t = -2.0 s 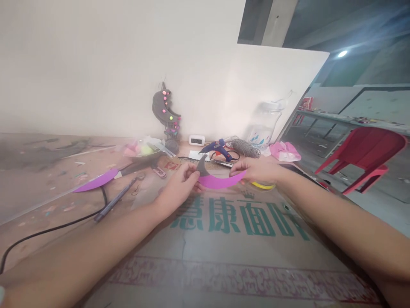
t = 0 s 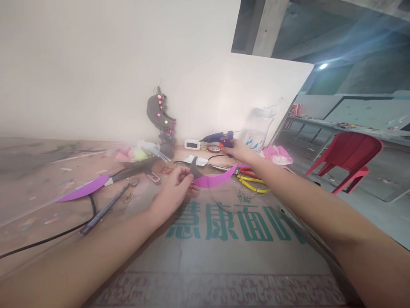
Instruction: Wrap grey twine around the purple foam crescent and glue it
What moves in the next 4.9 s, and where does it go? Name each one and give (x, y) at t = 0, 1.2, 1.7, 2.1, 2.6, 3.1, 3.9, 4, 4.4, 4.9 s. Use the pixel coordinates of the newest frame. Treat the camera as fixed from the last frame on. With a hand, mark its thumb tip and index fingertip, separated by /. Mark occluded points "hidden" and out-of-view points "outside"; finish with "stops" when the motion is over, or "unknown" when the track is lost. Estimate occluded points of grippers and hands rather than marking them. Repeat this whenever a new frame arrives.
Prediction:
blue hot glue gun: (220, 138) (237, 182) (237, 182) (237, 182) (237, 183) (237, 182) (237, 181) (238, 181) (254, 138) (207, 151)
right hand: (220, 150)/(223, 150) (230, 188)/(231, 185) (230, 188)/(228, 182) (230, 188)/(227, 182) (229, 188)/(227, 182) (229, 188)/(227, 180) (229, 188)/(228, 182) (231, 185)/(231, 181) (254, 141)/(244, 160) (206, 153)/(208, 156)

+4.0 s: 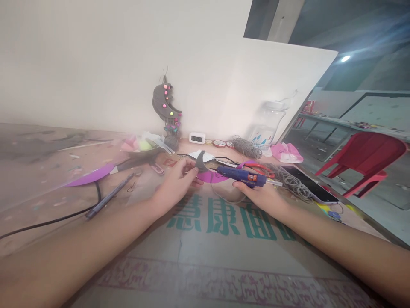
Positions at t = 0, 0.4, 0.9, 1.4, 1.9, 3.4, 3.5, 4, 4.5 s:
purple foam crescent partly wrapped in twine: (209, 177) (212, 179) (212, 179) (213, 180) (209, 170) (212, 177) (214, 180) (217, 193) (218, 195)
blue hot glue gun: (243, 175) (264, 131) (212, 144) stops
left hand: (202, 169)/(196, 168) (201, 170)/(196, 169) (201, 170)/(196, 169) (201, 170)/(197, 169) (197, 163)/(192, 164) (199, 167)/(195, 166) (200, 167)/(196, 167) (206, 173)/(203, 172) (207, 175)/(203, 174)
right hand: (235, 180)/(235, 176) (264, 134)/(251, 155) (211, 146)/(212, 150) (218, 149)/(219, 150) (228, 177)/(221, 167) (244, 159)/(245, 162) (244, 159)/(244, 163) (217, 186)/(209, 177) (217, 187)/(220, 186)

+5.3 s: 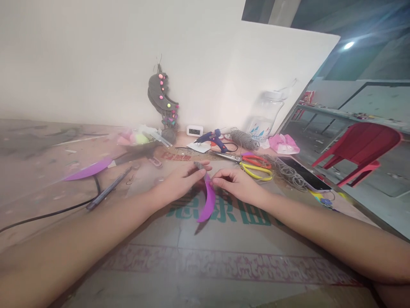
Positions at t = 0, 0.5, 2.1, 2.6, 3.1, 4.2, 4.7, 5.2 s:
purple foam crescent partly wrapped in twine: (209, 196) (206, 192) (203, 182) hidden hidden hidden (204, 183) (204, 183)
grey twine strand: hidden hidden hidden (275, 210) (260, 214) (293, 147) (281, 157) (259, 209)
ball of grey twine: (243, 139) (243, 139) (243, 139) (256, 147) (249, 146) (257, 139) (254, 142) (247, 145)

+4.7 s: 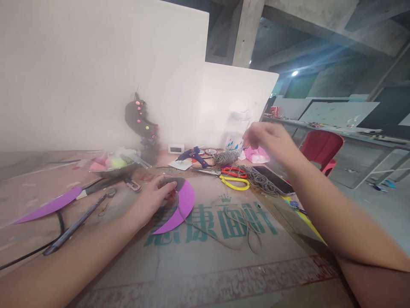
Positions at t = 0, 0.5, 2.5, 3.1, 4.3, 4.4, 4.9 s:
blue hot glue gun: (191, 155) (191, 155) (192, 154) (200, 146) (207, 191) stops
grey twine strand: (245, 171) (242, 219) (230, 228) stops
right hand: (251, 127)/(243, 143) (232, 161)/(235, 162) (201, 161)/(198, 153) (201, 154)/(206, 156) (202, 200)/(210, 195) stops

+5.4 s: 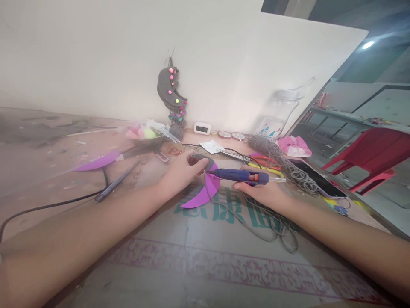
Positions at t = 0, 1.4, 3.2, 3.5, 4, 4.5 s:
blue hot glue gun: (243, 175) (244, 175) (250, 169) (251, 168) (255, 151) (231, 134)
right hand: (232, 184)/(238, 182) (233, 183)/(240, 180) (238, 174)/(242, 173) (239, 173)/(246, 171) (246, 157)/(247, 170) (227, 142)/(227, 138)

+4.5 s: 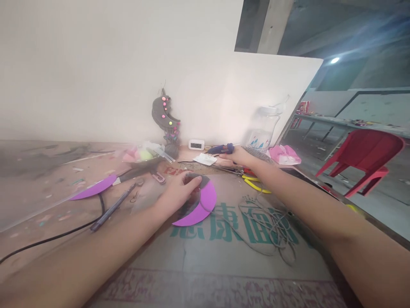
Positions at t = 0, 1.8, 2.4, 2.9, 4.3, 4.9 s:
purple foam crescent partly wrapped in twine: (207, 200) hidden (209, 210) (211, 213) (211, 212) (215, 216)
grey twine strand: (267, 228) (256, 216) (259, 218) (260, 219) stops
right hand: (219, 157)/(219, 153) (224, 181)/(225, 183) (224, 180)/(224, 182) (224, 180)/(223, 181) (221, 188)/(220, 193) (221, 188)/(218, 191)

